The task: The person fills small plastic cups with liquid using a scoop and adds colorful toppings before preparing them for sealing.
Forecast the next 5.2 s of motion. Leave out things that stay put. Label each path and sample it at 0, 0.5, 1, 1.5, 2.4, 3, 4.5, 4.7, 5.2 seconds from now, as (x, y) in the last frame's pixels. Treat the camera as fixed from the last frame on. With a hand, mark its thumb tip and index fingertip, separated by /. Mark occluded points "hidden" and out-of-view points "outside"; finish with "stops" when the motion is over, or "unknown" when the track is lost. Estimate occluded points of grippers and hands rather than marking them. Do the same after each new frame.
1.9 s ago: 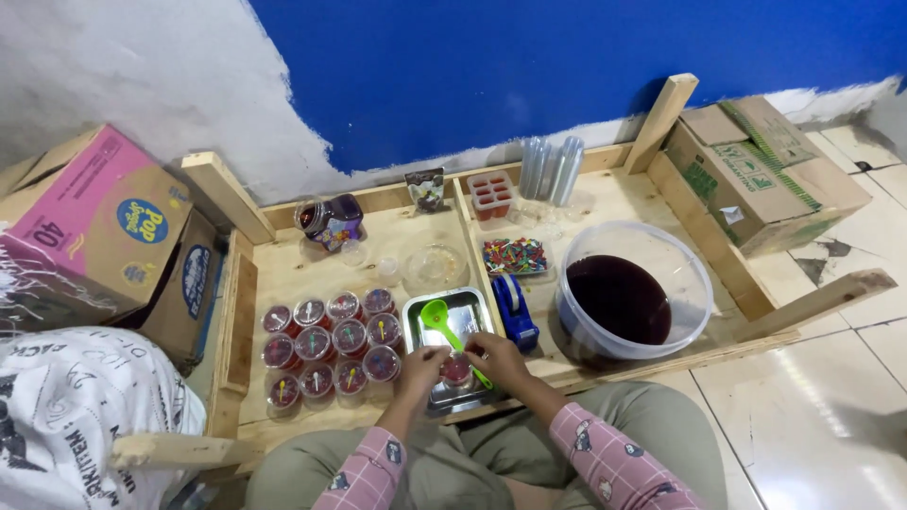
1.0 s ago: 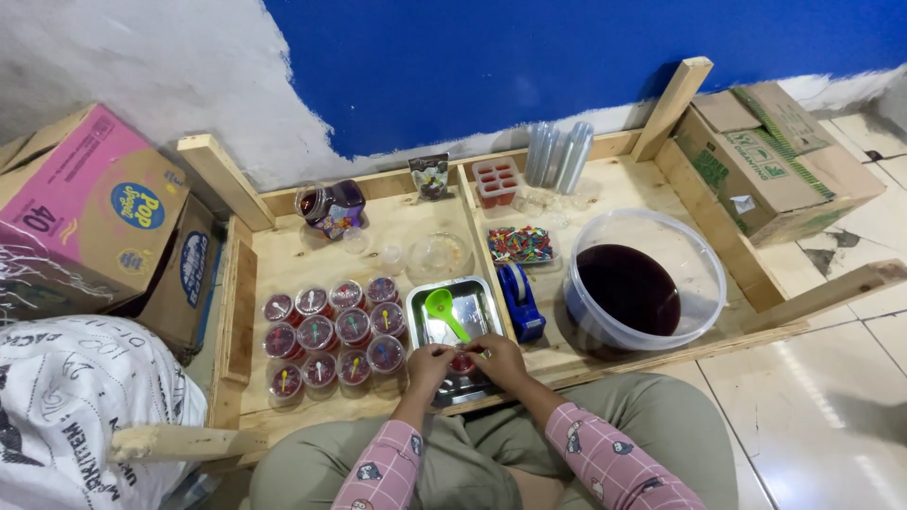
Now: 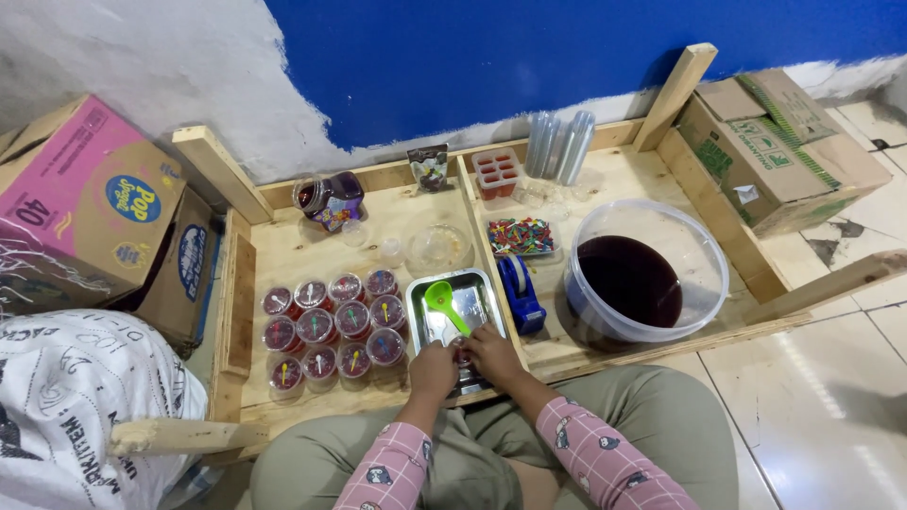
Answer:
left hand: (451, 363)/(451, 351) (450, 361)/(449, 351) (457, 361)/(453, 351) (461, 365)/(458, 359) (459, 363)/(454, 360) (464, 361)/(464, 352) (519, 308)/(515, 313) (521, 310)/(513, 313) (529, 317)/(518, 315)
right hand: (464, 352)/(464, 348) (467, 351)/(463, 349) (467, 342)/(473, 339) (466, 346)/(462, 341) (465, 349)/(464, 344) (506, 334)/(501, 328) (528, 324)/(532, 331) stops

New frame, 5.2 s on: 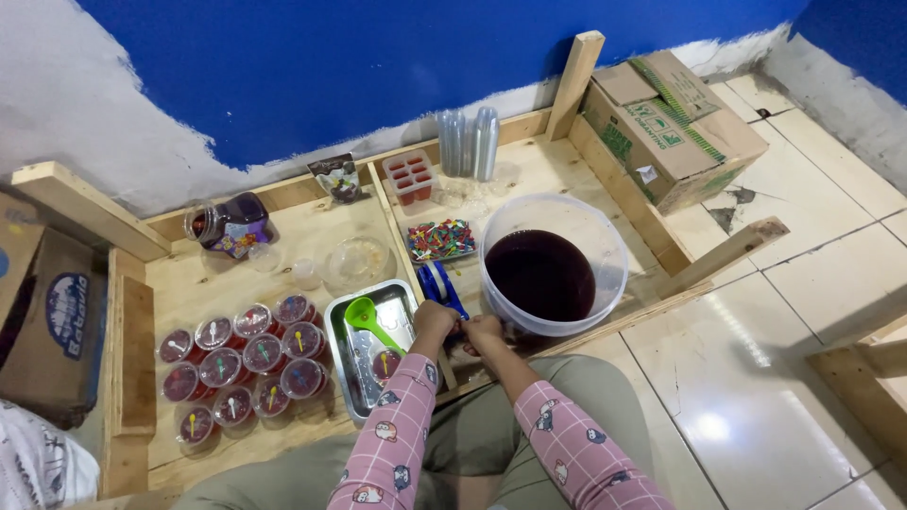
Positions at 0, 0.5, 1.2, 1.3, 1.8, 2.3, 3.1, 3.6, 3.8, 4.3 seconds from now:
strip of clear tape: hidden hidden hidden hidden hidden hidden (456, 304) (449, 315) (455, 323) (458, 335)
left hand: (454, 319)/(445, 318) (453, 319)/(441, 319) (453, 306)/(450, 312) (450, 310)/(449, 312) (458, 310)/(460, 317) (452, 312)/(447, 314) (446, 297)/(443, 303) (446, 304)/(445, 313) (452, 315)/(448, 326) (457, 331)/(456, 332)

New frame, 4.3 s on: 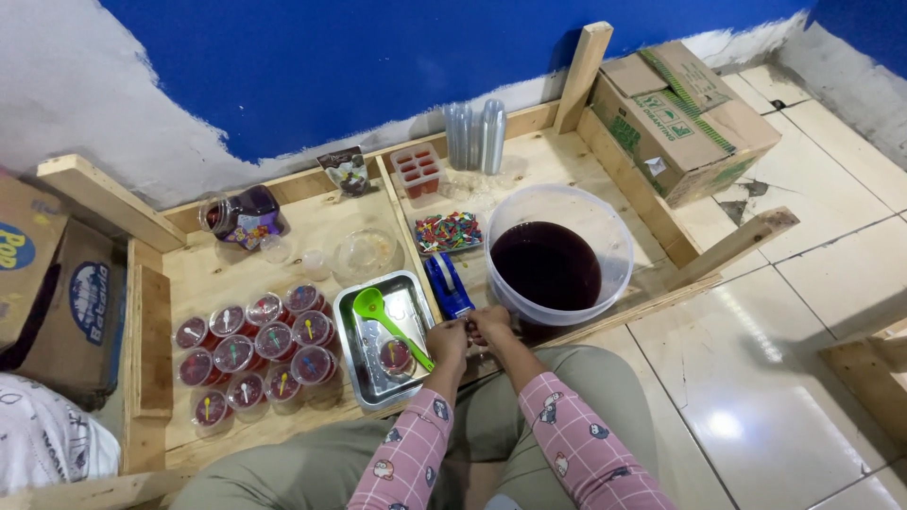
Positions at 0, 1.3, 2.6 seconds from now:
strip of clear tape: (468, 327) (443, 331) (402, 345)
left hand: (467, 323)/(465, 324) (441, 338)/(435, 332) (395, 349)/(399, 345)
right hand: (466, 316)/(469, 323) (448, 326)/(448, 326) (409, 346)/(409, 347)

